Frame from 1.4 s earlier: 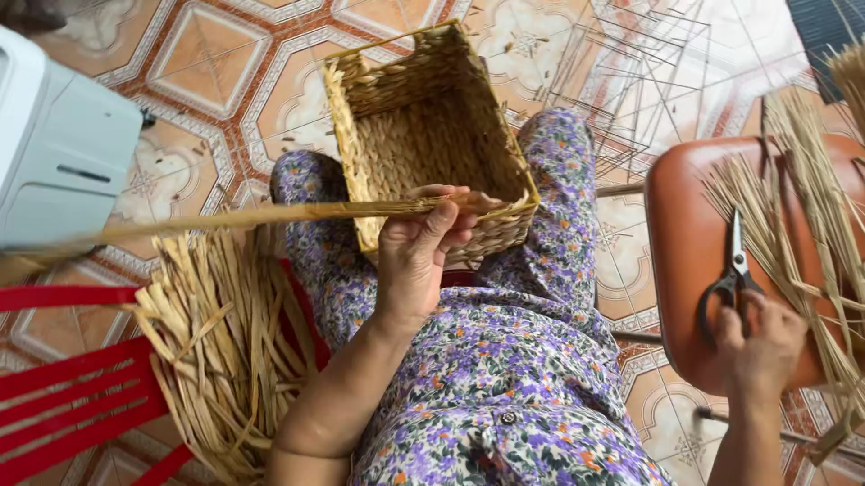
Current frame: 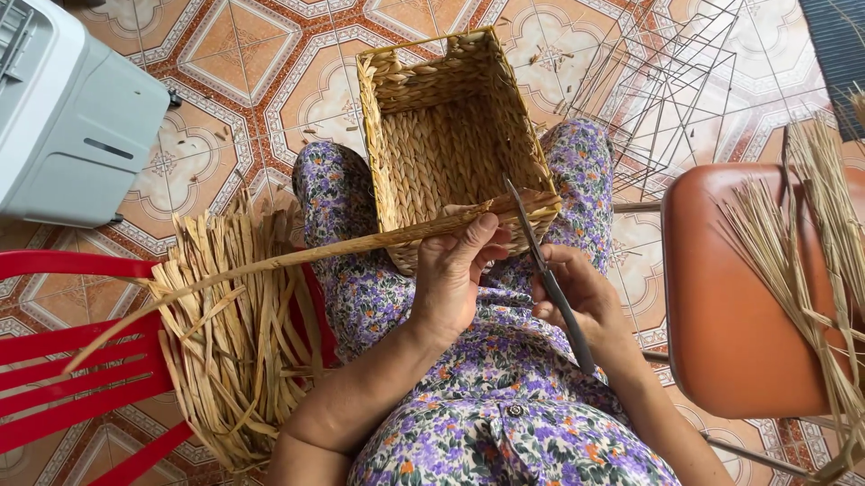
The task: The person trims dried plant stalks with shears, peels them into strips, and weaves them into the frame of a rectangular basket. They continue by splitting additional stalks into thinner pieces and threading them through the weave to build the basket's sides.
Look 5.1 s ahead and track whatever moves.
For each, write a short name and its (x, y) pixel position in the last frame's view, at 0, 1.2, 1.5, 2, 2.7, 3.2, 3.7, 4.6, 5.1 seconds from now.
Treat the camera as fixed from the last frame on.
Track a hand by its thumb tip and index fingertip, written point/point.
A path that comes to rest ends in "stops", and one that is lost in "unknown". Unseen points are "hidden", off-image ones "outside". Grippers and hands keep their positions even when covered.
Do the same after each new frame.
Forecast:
black-handled shears: (543, 270) (632, 139) (663, 92) (761, 197) (765, 309) stops
long dried stalk: (304, 257) (432, 163) (490, 163) (300, 161) (417, 115) (493, 230) (465, 218) (466, 235) (435, 224)
left hand: (486, 225)/(488, 222) (360, 359)/(373, 363) (348, 378)/(363, 379) (340, 307)/(354, 293) (386, 248)/(413, 193) (479, 241)/(486, 204) (474, 239)/(451, 233) (465, 260)/(451, 258) (456, 248)/(444, 239)
right hand: (534, 311)/(541, 255) (607, 189)/(614, 120) (627, 144)/(646, 71) (716, 219)/(760, 188) (645, 250)/(658, 213) (498, 250)/(504, 219) (488, 228)/(493, 216) (488, 235)/(487, 230) (464, 239)/(468, 227)

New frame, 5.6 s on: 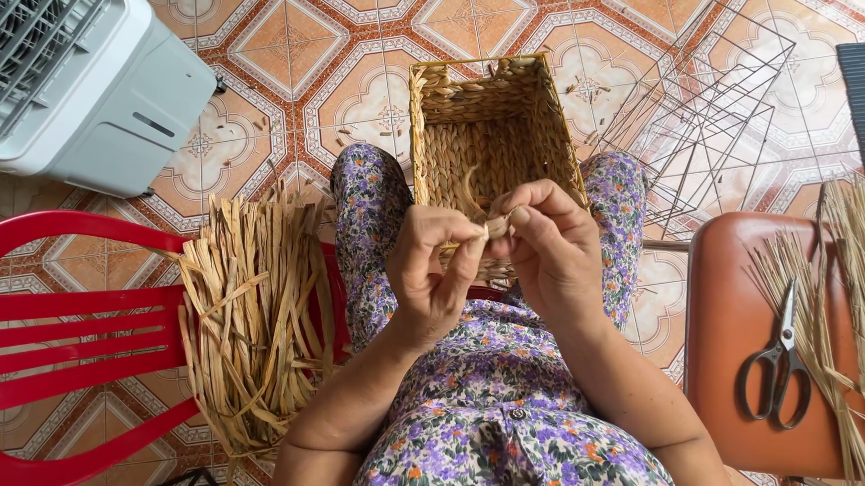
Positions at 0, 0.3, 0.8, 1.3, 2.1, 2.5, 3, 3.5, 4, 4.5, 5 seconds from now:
long dried stalk: (487, 225) (490, 210) (483, 202) (475, 185) (484, 189) (473, 191) (476, 186) (481, 182) (480, 185) (470, 185) (479, 178)
left hand: (481, 237)/(476, 231) (472, 219)/(479, 209) (450, 205)/(466, 199) (434, 181)/(463, 172) (465, 188)/(471, 172) (450, 184)/(464, 173) (447, 180)/(464, 169) (464, 187)/(457, 162) (463, 182)/(475, 184) (454, 180)/(468, 184) (479, 191)/(484, 188)
right hand: (520, 210)/(512, 208) (535, 198)/(524, 192) (525, 186)/(500, 171) (554, 171)/(514, 169) (513, 176)/(505, 178) (502, 180)/(497, 177) (526, 169)/(511, 171) (513, 174)/(512, 168) (480, 190)/(489, 183) (510, 175)/(509, 170) (517, 176)/(511, 170)

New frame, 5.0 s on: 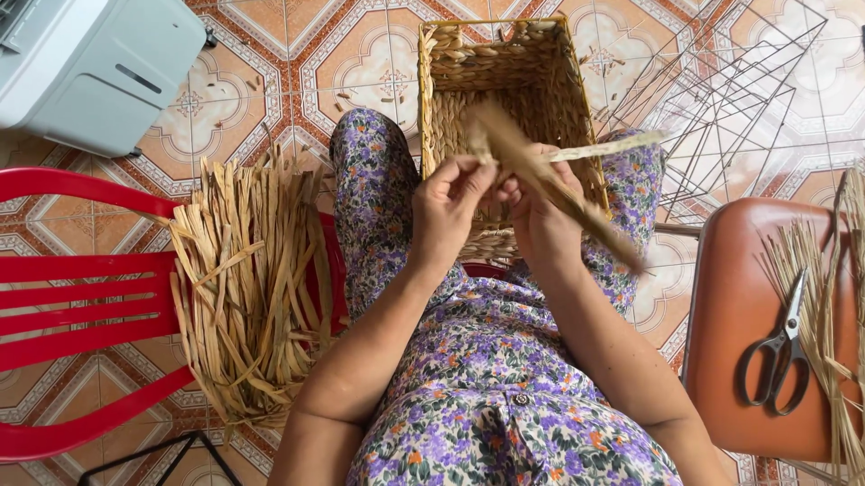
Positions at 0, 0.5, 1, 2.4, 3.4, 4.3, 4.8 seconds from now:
long dried stalk: (492, 162) (493, 163) (488, 171) (490, 175) (498, 219) (458, 153) (504, 215)
left hand: (492, 175)/(496, 173) (468, 163)/(479, 157) (478, 162)/(484, 168) (458, 156)/(467, 153) (491, 230)/(516, 196) (449, 24)/(469, 27) (466, 120)/(473, 112)
right hand: (533, 161)/(527, 155) (521, 161)/(522, 157) (505, 170)/(508, 166) (537, 161)/(541, 160) (494, 250)/(485, 239) (554, 300)/(554, 287) (750, 349)/(787, 344)

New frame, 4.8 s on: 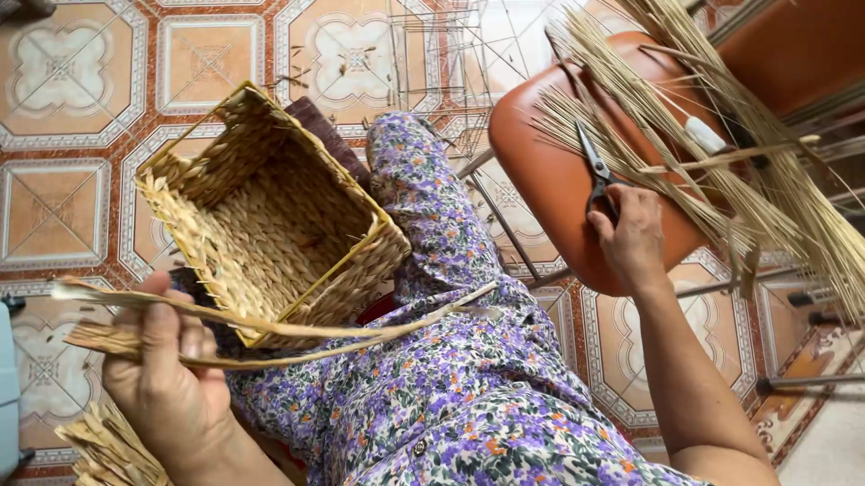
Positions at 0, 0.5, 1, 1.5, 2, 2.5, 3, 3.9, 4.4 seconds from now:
black-handled shears: (600, 182) (625, 165) (384, 311) (342, 331) (367, 308) (437, 248) (423, 260) (480, 167) (483, 195)
long dried stalk: (277, 331) (324, 337) (286, 379) (266, 395) (277, 385) (202, 467) outside outside (213, 280)
split stalk strip: (250, 363) (306, 370) (297, 383) (288, 380) (305, 366) (241, 467) (227, 484) outside (320, 271)
left hand: (148, 306)/(155, 289) (226, 319)/(217, 309) (295, 327)/(295, 316) (294, 337)/(291, 321) (316, 328)/(317, 319) (230, 372)/(234, 357) (239, 397)/(240, 386) outside (316, 267)/(315, 271)
right hand: (595, 214)/(613, 190) (620, 182)/(635, 156) (394, 376)/(373, 277) (349, 400)/(337, 295) (375, 363)/(366, 290) (470, 312)/(409, 227) (469, 311)/(385, 243) (492, 219)/(449, 151) (499, 238)/(470, 176)

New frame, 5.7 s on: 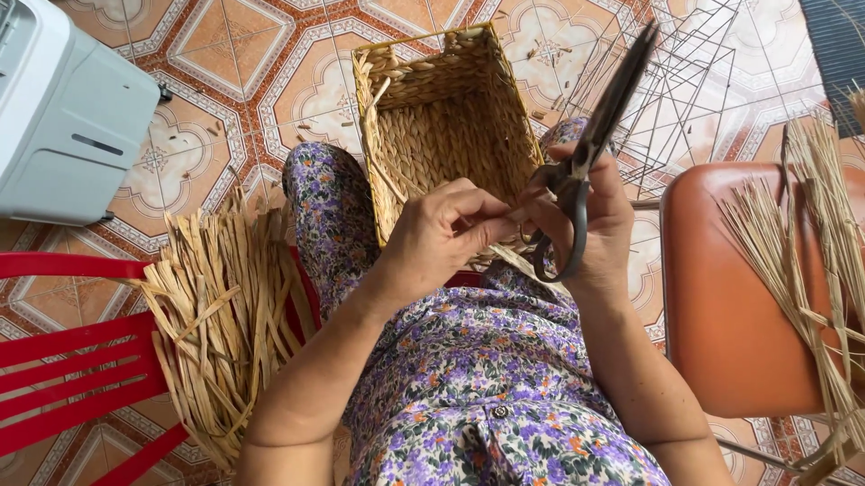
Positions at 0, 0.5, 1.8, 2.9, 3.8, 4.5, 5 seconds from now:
black-handled shears: (578, 169) (507, 232) (523, 216) (624, 216) (684, 205) (705, 271) (691, 273)
split stalk strip: (507, 250) (462, 223) (482, 226) (484, 270) (525, 287) (555, 130) (493, 200)
left hand: (510, 231)/(511, 217) (453, 190)/(454, 179) (478, 209)/(479, 204) (481, 221)/(484, 212) (540, 287)/(537, 251) (479, 43)/(506, 16) (482, 208)/(479, 211)
right hand: (530, 202)/(559, 152) (476, 269)/(494, 207) (495, 255)/(510, 200) (624, 274)/(605, 191) (664, 247)/(671, 178) (675, 288)/(689, 246) (666, 294)/(676, 254)

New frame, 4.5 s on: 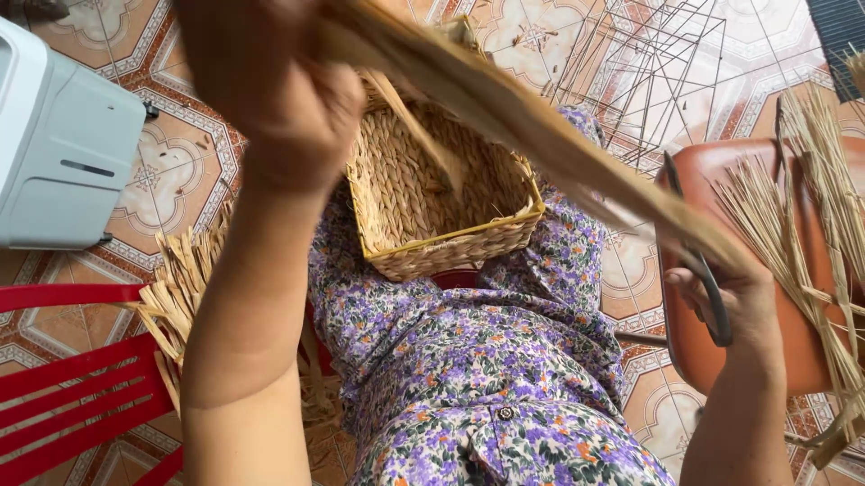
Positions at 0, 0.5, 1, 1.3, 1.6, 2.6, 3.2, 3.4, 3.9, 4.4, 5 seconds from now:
black-handled shears: (696, 257) (682, 259) (734, 278) outside (853, 246) (594, 264) (553, 265) (556, 268) (557, 273) (634, 231) (637, 241)
split stalk strip: (527, 128) (484, 198) (448, 214) (440, 227) stops
thin pale stalk strip: hidden hidden hidden outside outside (568, 287) (531, 275) (532, 276) (538, 277) (457, 329) (435, 340)
left hand: (435, 50)/(457, 21) (470, 208)/(468, 210) (447, 237)/(454, 194) (442, 190)/(447, 155) (466, 200)/(476, 167) (528, 217)/(540, 217) (519, 238)/(530, 235) (522, 239)/(534, 238) (533, 245)/(540, 244) (478, 230)/(497, 239) (471, 265)/(477, 277)
right hand: (667, 276)/(679, 232) (658, 283)/(667, 241) (712, 280)/(738, 251) (864, 267)/outside (843, 270)/outside (568, 297)/(586, 240) (523, 308)/(552, 239) (527, 312)/(554, 246) (534, 309)/(551, 251) (613, 291)/(619, 198) (655, 285)/(607, 196)

